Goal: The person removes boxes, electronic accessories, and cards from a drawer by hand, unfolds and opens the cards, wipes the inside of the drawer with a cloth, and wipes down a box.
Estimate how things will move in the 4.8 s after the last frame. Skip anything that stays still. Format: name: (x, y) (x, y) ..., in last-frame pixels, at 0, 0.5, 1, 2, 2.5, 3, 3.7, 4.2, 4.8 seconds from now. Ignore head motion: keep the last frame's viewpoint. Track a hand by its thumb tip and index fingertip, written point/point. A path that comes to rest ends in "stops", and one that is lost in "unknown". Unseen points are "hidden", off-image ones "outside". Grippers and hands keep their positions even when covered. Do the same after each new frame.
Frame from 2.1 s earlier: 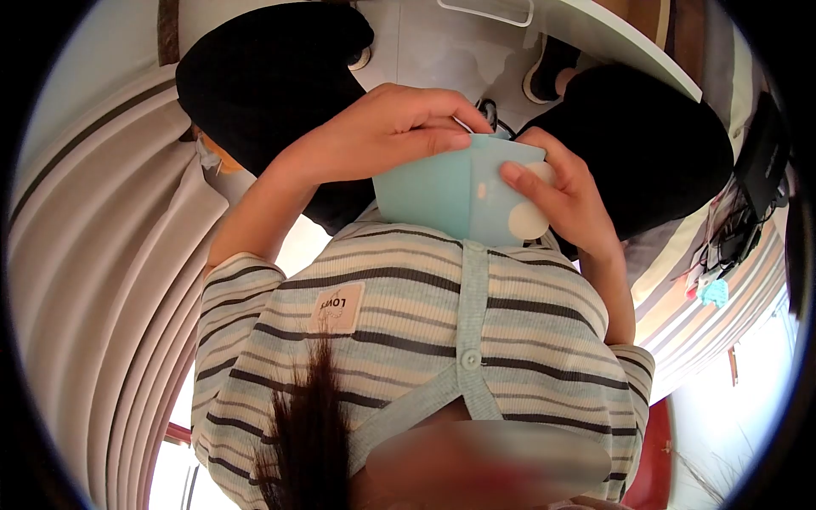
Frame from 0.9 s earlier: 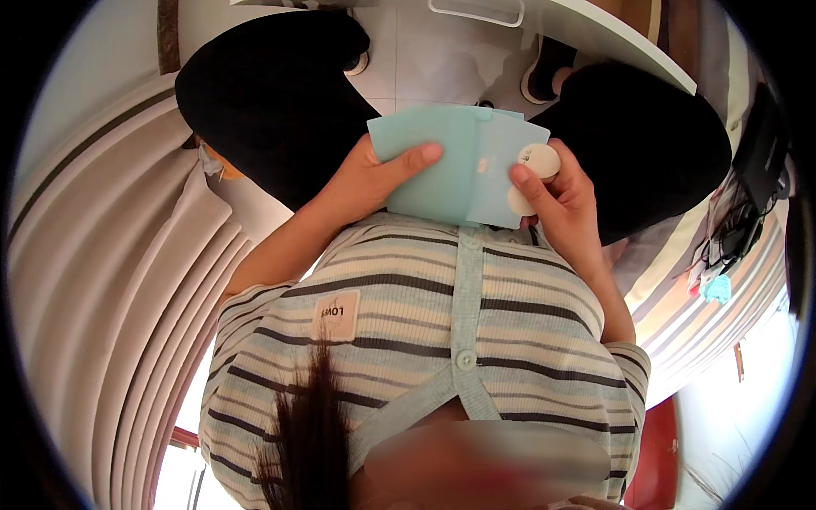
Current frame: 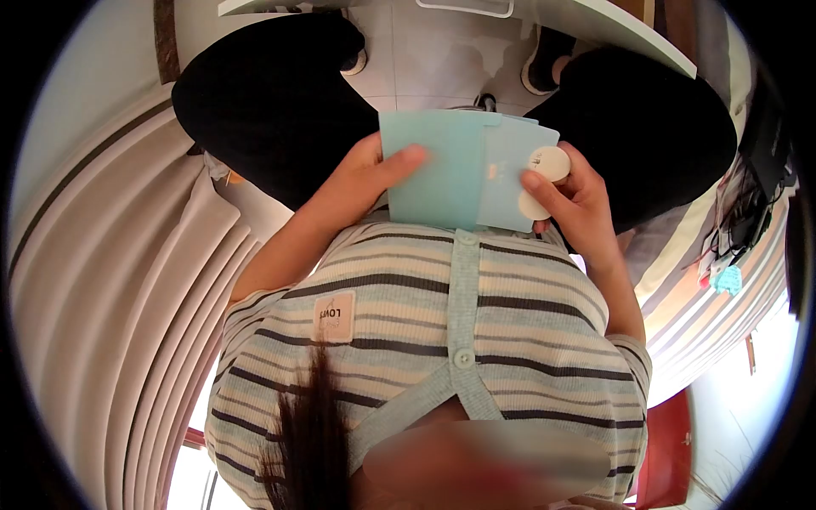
teal card envelope with round stickers: (468, 170) (484, 191) (494, 194) (504, 155) (487, 154) (482, 134) (471, 101) (473, 107) (498, 124)
left hand: (428, 150)/(438, 149) (433, 243)/(492, 199) (480, 221)/(508, 199) (467, 120)/(517, 141) (471, 127)/(481, 116) (466, 107)/(479, 97) (454, 79)/(466, 67) (455, 84)/(470, 78) (484, 109)/(493, 96)
right hand: (526, 174)/(527, 173) (536, 203)/(542, 190) (526, 211)/(527, 200) (570, 132)/(581, 123) (545, 148)/(556, 146) (555, 132)/(559, 127) (534, 148)/(552, 114) (527, 165)/(535, 145) (554, 140)/(540, 118)

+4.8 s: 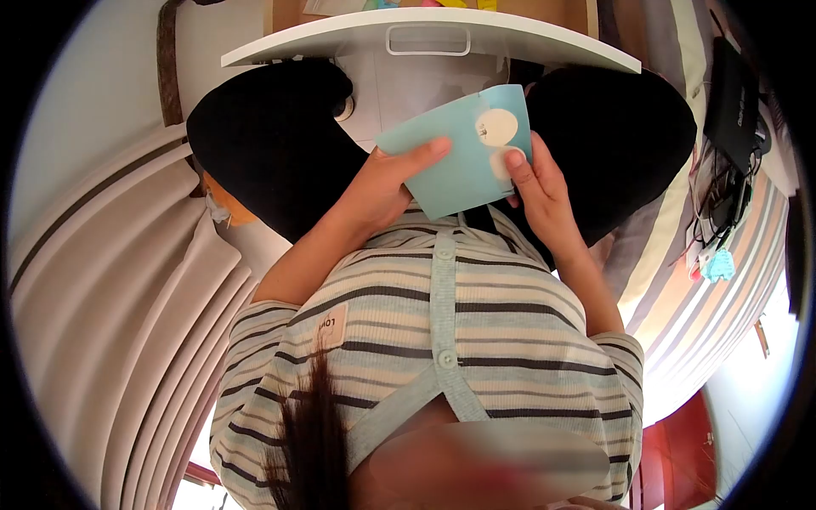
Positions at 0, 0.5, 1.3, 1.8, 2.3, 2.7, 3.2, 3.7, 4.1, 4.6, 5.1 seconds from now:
teal card envelope with round stickers: (456, 150) (483, 160) (707, 260) hidden hidden hidden hidden hidden hidden hidden hidden
left hand: (440, 139)/(452, 127) (458, 143)/(465, 132) outside outside (340, 7)/outside (346, 2)/outside (346, 4)/outside outside outside outside outside
right hand: (506, 157)/(497, 141) (519, 163)/(516, 150) (699, 294)/(705, 303) outside outside outside outside outside outside outside outside

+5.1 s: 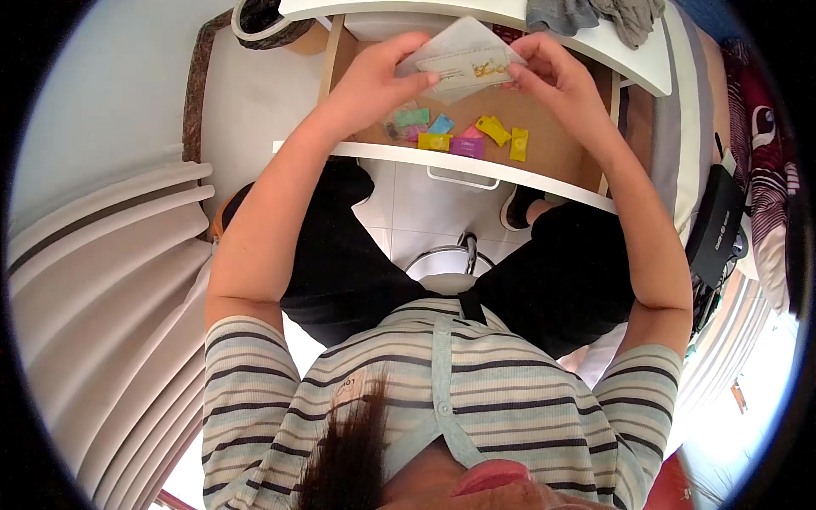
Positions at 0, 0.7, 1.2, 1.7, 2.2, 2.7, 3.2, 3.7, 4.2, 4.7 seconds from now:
translucent white plastic pouch: (462, 59) (430, 72) (325, 67) (331, 62) (299, 48) outside outside outside hidden hidden
bunch of small colorful packets: (464, 136) (464, 136) (464, 136) (434, 126) (447, 151) (447, 117) (460, 98) outside outside outside
small green packet: (412, 117) (412, 117) (412, 117) (412, 117) (412, 117) (412, 117) (412, 117) (412, 117) (412, 117) (473, 117)
left hand: (440, 81)/(443, 54) (374, 26)/(427, 23) (296, 35)/(277, 12) (299, 31)/(291, 8) (274, 27)/(266, 12) outside outside outside outside (422, 127)/(428, 113)
right hand: (513, 72)/(505, 57) (508, 108)/(481, 85) (520, 133)/(502, 100) (450, 117)/(418, 95) (456, 155)/(436, 150) (447, 134)/(441, 122) (456, 102)/(451, 92) outside outside (502, 128)/(483, 112)

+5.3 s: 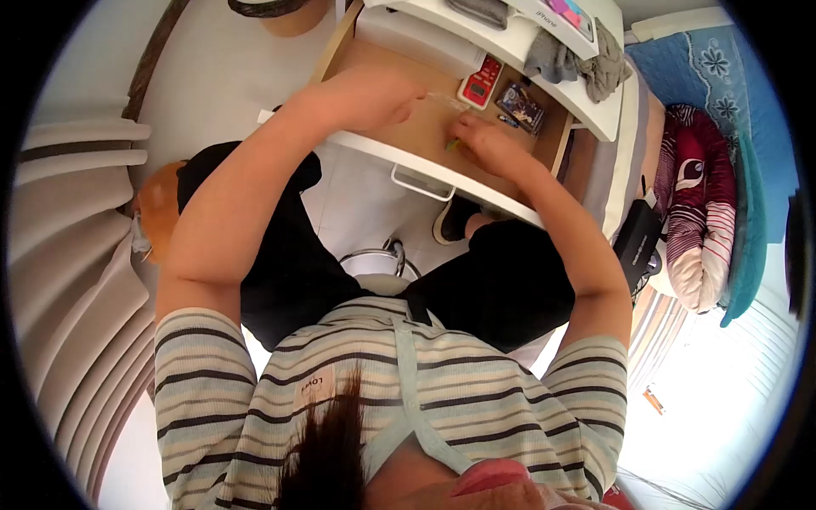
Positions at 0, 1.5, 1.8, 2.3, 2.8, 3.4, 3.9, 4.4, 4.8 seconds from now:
red and white calculator: (479, 82) (471, 114) (477, 108) (568, 153) (629, 195) stops
clear plastic wrapper strip: (444, 101) (444, 101) (444, 101) (444, 101) (446, 143) (480, 106) (492, 91) (468, 59) hidden
small dark battery: (507, 121) (507, 121) (507, 121) (507, 121) (507, 121) (485, 134) hidden hidden hidden
dark Genshin Impact card box: (520, 107) (520, 107) (520, 107) (520, 107) (520, 107) (520, 107) (516, 103) (474, 101) (415, 85)
left hand: (408, 107)/(418, 92) (391, 94)/(396, 79) (393, 93)/(410, 74) (411, 114)/(436, 97) (426, 123)/(435, 122) (460, 104)/(469, 109) (476, 118)/(474, 123) (467, 77)/(446, 88) (418, 52)/(409, 52)
right hand: (462, 148)/(452, 137) (460, 124)/(470, 93) (472, 127)/(479, 87) (626, 210)/(639, 186) (532, 145)/(526, 120) (486, 140)/(489, 131) (505, 115)/(514, 92) (472, 119)/(495, 95) (475, 80)/(473, 77)

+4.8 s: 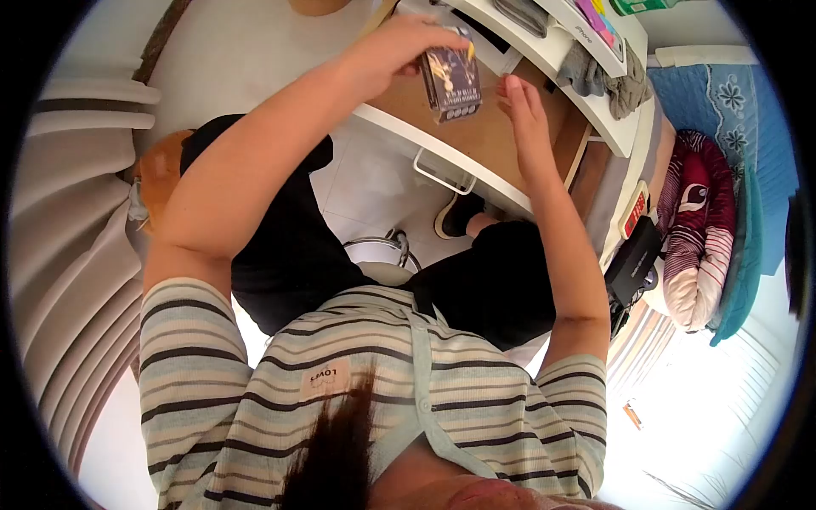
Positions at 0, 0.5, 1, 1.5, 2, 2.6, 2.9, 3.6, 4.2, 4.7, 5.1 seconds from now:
dark Genshin Impact card box: (451, 76) (375, 14) outside outside outside outside outside (437, 1) (436, 5) (420, 1) (402, 29)
white electric shaver box: (492, 48) (462, 47) (469, 86) (550, 151) (688, 172) (665, 138) stops
crumpled grey cloth: (609, 79) (609, 79) (609, 79) (609, 79) (609, 79) (609, 79) (614, 80) (638, 108) (574, 175) (539, 147) (492, 137)
left hand: (468, 44)/(455, 43) outside outside outside outside outside outside outside outside outside outside
right hand: (512, 81)/(506, 78) (512, 64)/(509, 70) (557, 113)/(525, 116) (615, 223)/(599, 186) (695, 226)/(679, 201) (649, 113)/(679, 102) (635, 89)/(655, 82) (633, 133)/(667, 117) (570, 194)/(582, 155) (532, 176)/(546, 140) (531, 92)/(545, 87)

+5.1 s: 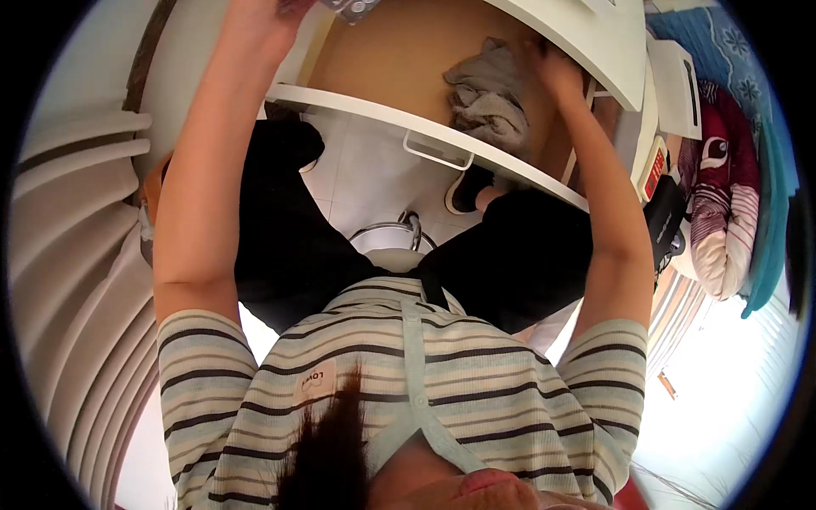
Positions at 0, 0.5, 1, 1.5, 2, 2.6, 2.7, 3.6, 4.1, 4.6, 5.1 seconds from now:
dark Genshin Impact card box: (351, 6) (367, 25) (394, 29) (284, 6) (328, 46) (327, 49) (326, 46) (330, 54) (326, 44) stops
crumpled grey cloth: (490, 96) (490, 96) (490, 96) (486, 97) (421, 49) (418, 43) (432, 14) (485, 122) (456, 47) (380, 94) (534, 86)
left hand: outside outside outside outside outside/(341, 7) (324, 3)/(342, 11) (325, 0)/(342, 9) (333, 7)/(347, 13) outside/(339, 1) stops
right hand: (524, 51)/(539, 44) (481, 47)/(486, 22) (424, 19)/outside (499, 101)/(487, 71) (417, 36)/(415, 15) (427, 62)/(414, 32) (427, 48)/(422, 19) (515, 158)/(499, 132) (466, 67)/(453, 41) (395, 105)/(366, 89) (550, 85)/(550, 62)

